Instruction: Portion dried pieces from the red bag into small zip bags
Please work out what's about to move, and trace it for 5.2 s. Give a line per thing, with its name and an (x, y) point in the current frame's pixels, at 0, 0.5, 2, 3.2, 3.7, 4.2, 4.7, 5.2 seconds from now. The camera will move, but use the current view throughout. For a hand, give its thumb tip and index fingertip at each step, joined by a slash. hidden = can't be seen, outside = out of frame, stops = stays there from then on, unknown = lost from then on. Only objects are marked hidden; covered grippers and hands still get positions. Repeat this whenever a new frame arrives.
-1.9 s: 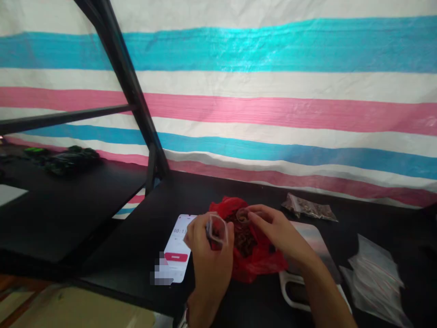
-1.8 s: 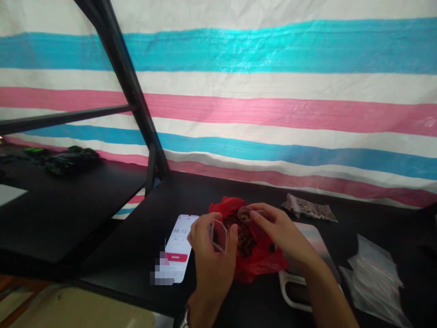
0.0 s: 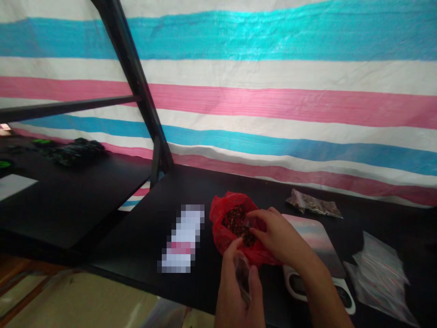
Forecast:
small clear plastic cup: (251, 224) (244, 234) (248, 220) (268, 203) (265, 216) (248, 216) (235, 227) (243, 223)
small clear zip bag: (242, 276) (235, 265) (228, 245) (237, 215) (240, 225) (215, 264) (217, 271) (224, 247)
left hand: (248, 261)/(239, 240) (243, 251)/(237, 238) (236, 232)/(227, 221) (254, 206)/(234, 191) (243, 203)/(224, 189) (220, 257)/(194, 235) (225, 262)/(208, 241) (236, 240)/(214, 220)
right hand: (253, 228)/(243, 217) (248, 233)/(240, 231) (253, 215)/(243, 212) (272, 205)/(268, 194) (267, 218)/(260, 208) (248, 219)/(244, 212) (238, 226)/(231, 218) (245, 221)/(238, 218)

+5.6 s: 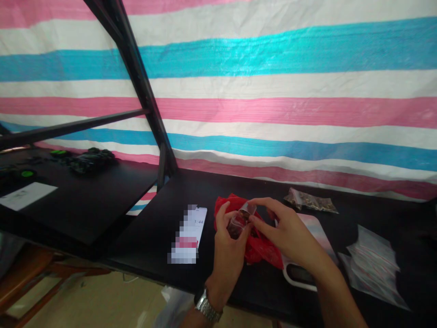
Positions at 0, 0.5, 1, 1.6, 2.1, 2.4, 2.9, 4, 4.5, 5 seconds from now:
small clear plastic cup: (247, 210) (248, 206) (244, 210) (236, 210) (237, 213) (240, 214) (244, 213) (245, 209) (237, 208) (247, 215)
small clear zip bag: (236, 226) (232, 228) (218, 228) (215, 222) (215, 220) (215, 220) (215, 221) (218, 222) (227, 223) (216, 222)
left hand: (247, 221)/(228, 203) (243, 223)/(233, 213) (229, 219)/(212, 207) (225, 212)/(211, 204) (227, 210)/(211, 202) (227, 210)/(211, 202) (224, 206)/(206, 201) (231, 212)/(211, 199) (237, 218)/(221, 199) (209, 208)/(202, 195)
right hand: (253, 216)/(246, 206) (252, 213)/(246, 204) (244, 209)/(241, 203) (234, 210)/(229, 207) (235, 214)/(231, 212) (237, 212)/(232, 211) (242, 213)/(238, 211) (250, 204)/(244, 205) (238, 212)/(233, 206) (245, 212)/(242, 210)

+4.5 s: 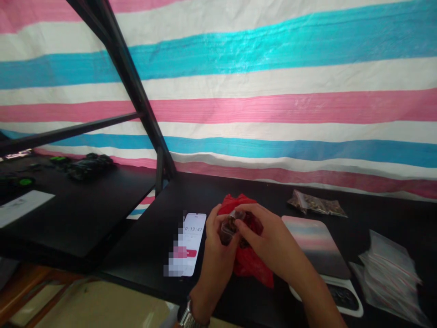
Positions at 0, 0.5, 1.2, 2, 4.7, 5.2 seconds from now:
small clear plastic cup: (237, 216) (248, 222) hidden hidden (248, 221) (248, 221)
small clear zip bag: (227, 231) (214, 232) (252, 234) (247, 236) (308, 239) (292, 247)
left hand: (237, 226)/(220, 206) (206, 218)/(199, 202) (245, 219)/(239, 219) (246, 227)/(242, 231) unknown
right hand: (238, 221)/(232, 214) (246, 219)/(243, 217) (253, 214)/(251, 216) (249, 227)/(247, 223) (319, 216)/(314, 220) (300, 223)/(298, 229)

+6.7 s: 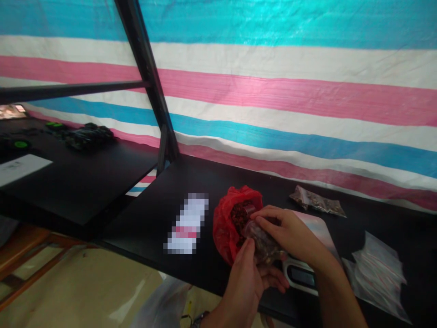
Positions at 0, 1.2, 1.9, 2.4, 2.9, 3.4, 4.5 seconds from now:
small clear zip bag: (262, 241) (262, 237) (306, 237) (308, 234) (308, 234) (308, 234) (298, 219)
left hand: (258, 232)/(270, 244) (263, 231)/(256, 225) (281, 250)/(291, 240) (241, 256)/(262, 238) (273, 260)/(296, 245) (275, 253)/(298, 260) (310, 204)/(304, 207)
right hand: (256, 217)/(248, 220) (261, 219)/(256, 219) (322, 222)/(319, 222) (349, 216)/(337, 210) (327, 215)/(318, 216) (327, 216)/(320, 221) (323, 205)/(326, 195)

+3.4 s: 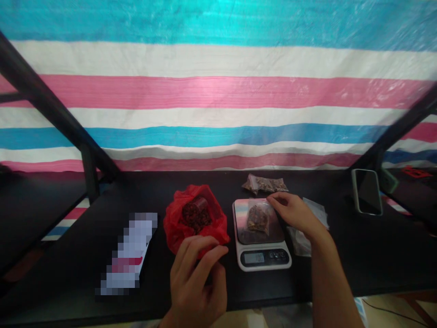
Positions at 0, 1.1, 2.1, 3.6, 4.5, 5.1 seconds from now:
small clear zip bag: (257, 219) (242, 208) (235, 208) (275, 183) (268, 190) (268, 190)
small clear zip bag: hidden hidden hidden hidden (280, 206) (231, 221)
left hand: (211, 253)/(228, 252) (241, 194)/(242, 196) (229, 195)/(236, 197) (201, 198)/(216, 204) (257, 229)/(253, 196) (229, 223)/(233, 200)
right hand: (267, 197)/(265, 203) (249, 191)/(254, 180) (239, 194)/(243, 174) (288, 176)/(288, 179) (278, 210)/(277, 208) (231, 222)/(222, 221)

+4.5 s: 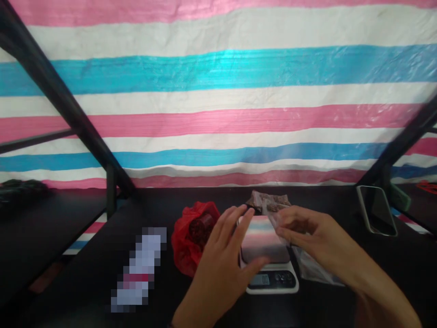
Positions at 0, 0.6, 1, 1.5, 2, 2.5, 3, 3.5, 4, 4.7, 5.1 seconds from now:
small clear plastic cup: (206, 221) (206, 221) (206, 221) (206, 221) (206, 221) (206, 221) (206, 221) (206, 221) (210, 224) (207, 240) (206, 240)
small clear zip bag: (279, 224) (233, 238) (223, 240) (216, 244) (219, 238) (211, 243) (228, 243) (218, 270) (195, 270) (177, 267) (165, 264)
left hand: (258, 247)/(253, 214) (232, 240)/(235, 218) (227, 244)/(222, 212) (225, 250)/(218, 221) (235, 258)/(222, 212) (227, 251)/(218, 219) (237, 258)/(230, 221) (229, 274)/(221, 244) (198, 261)/(199, 262) unknown
right hand: (277, 228)/(276, 226) (232, 238)/(225, 238) (219, 241)/(219, 247) (212, 239)/(226, 246) (210, 236)/(228, 250) (220, 230)/(227, 242) (220, 237)/(226, 228) (214, 276)/(202, 235) (205, 226)/(204, 224) (209, 245)/(204, 242) (203, 246)/(200, 244)

